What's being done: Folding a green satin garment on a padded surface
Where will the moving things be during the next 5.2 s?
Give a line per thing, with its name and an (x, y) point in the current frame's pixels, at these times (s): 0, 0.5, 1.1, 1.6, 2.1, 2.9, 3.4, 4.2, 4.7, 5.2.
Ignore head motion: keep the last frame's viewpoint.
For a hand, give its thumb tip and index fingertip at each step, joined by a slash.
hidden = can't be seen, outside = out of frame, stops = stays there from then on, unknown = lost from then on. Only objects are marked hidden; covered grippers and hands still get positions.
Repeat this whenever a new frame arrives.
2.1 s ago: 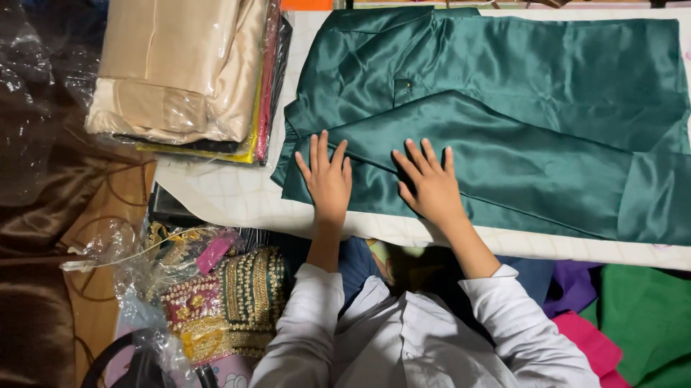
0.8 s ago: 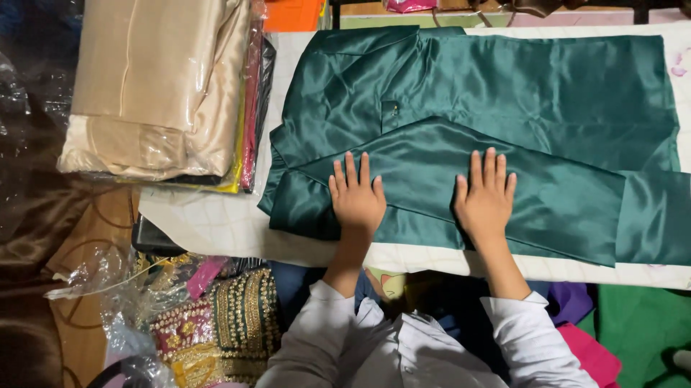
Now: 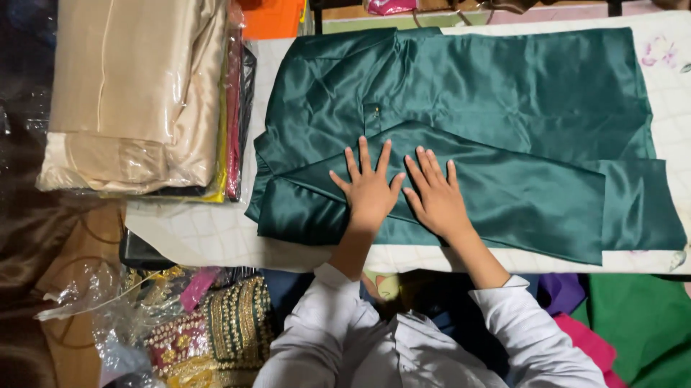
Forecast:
dark green satin garment: (459, 143) (459, 143) (459, 143) (459, 143) (459, 143) (448, 170) (451, 182) (443, 178) (450, 187) (443, 182)
left hand: (401, 173)/(387, 143) (455, 141)/(461, 114) (463, 136)/(466, 111) (516, 105)/(521, 83) (506, 62)/(509, 37) (531, 122)/(540, 119) (481, 164)/(502, 152) (501, 221)/(502, 200) (454, 218)/(450, 193) (398, 222)/(395, 204)
right hand: (405, 190)/(406, 157) (460, 137)/(462, 111) (541, 120)/(546, 97) (522, 99)/(528, 75) (554, 95)/(563, 73) (578, 117)/(575, 119) (615, 185)/(607, 190) (549, 205)/(555, 174) (483, 205)/(477, 179) (435, 147)/(450, 146)

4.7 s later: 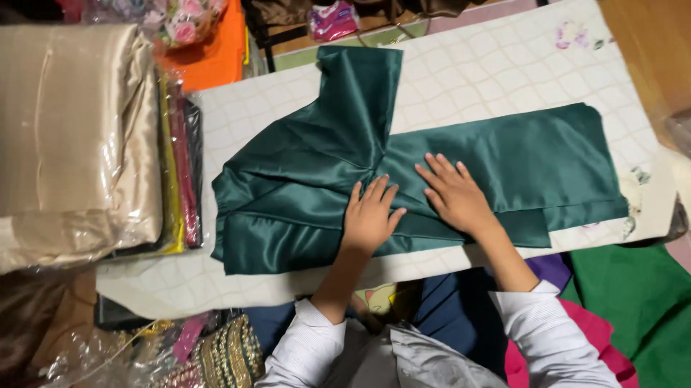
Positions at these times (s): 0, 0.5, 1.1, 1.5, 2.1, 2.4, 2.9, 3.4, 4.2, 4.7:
dark green satin garment: (399, 181) (393, 178) (395, 188) (405, 187) (399, 193) (399, 201) (406, 199) (411, 192) stops
left hand: (403, 210)/(395, 187) (352, 225)/(345, 208) (272, 190)/(265, 177) (320, 182)/(270, 157) (282, 256)/(280, 243) (272, 234)/(234, 217) (312, 255)/(314, 231) (334, 216)/(310, 189) (259, 188)/(241, 174) (326, 201)/(313, 175)
right hand: (428, 192)/(417, 169) (374, 147)/(391, 143) (353, 210)/(342, 184) (354, 227)/(340, 225) (330, 232)/(312, 200) (323, 281)/(310, 283) (372, 179)/(362, 174) (376, 183)/(383, 155) (334, 178)/(341, 149) (333, 193)/(328, 166)

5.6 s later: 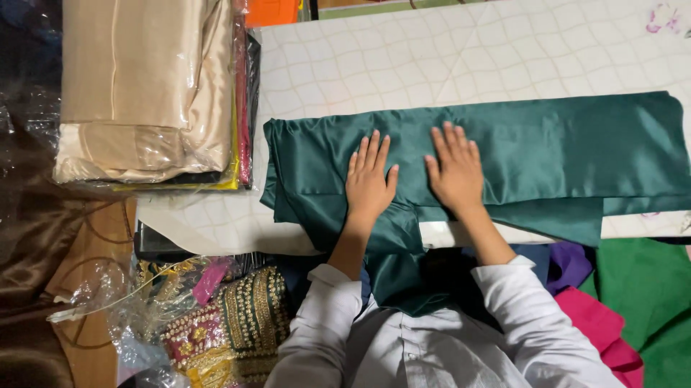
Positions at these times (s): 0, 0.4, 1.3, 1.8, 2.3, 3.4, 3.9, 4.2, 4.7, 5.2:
left hand: (396, 168)/(388, 136) (432, 178)/(441, 142) (467, 199)/(492, 172) (471, 199)/(488, 178) (473, 198)/(490, 176) (475, 200)/(505, 178) (493, 204)/(508, 186) (504, 199)/(529, 175) (512, 183)/(519, 171) (487, 183)/(480, 149)
right hand: (428, 157)/(435, 128) (440, 167)/(443, 137) (552, 220)/(525, 181) (554, 173)/(553, 174) (552, 218)/(562, 181) (578, 193)/(572, 174) (507, 185)/(513, 159) (540, 181)/(545, 154) (545, 161)/(567, 132) (510, 169)/(521, 141)

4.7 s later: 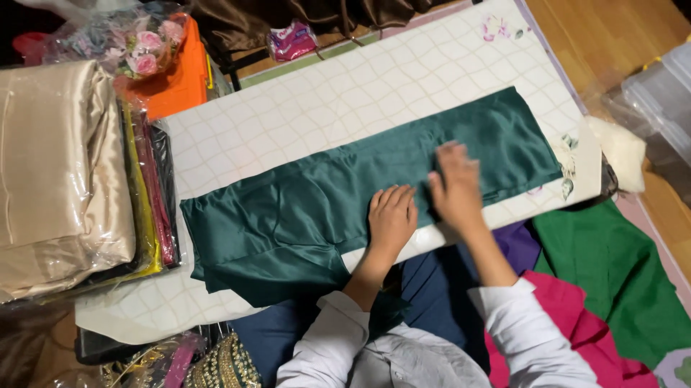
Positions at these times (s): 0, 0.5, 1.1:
left hand: (412, 202)/(415, 189) (391, 208)/(374, 181) (341, 196)/(328, 171)
right hand: (432, 175)/(439, 146) (409, 189)/(411, 162) (341, 189)/(335, 163)

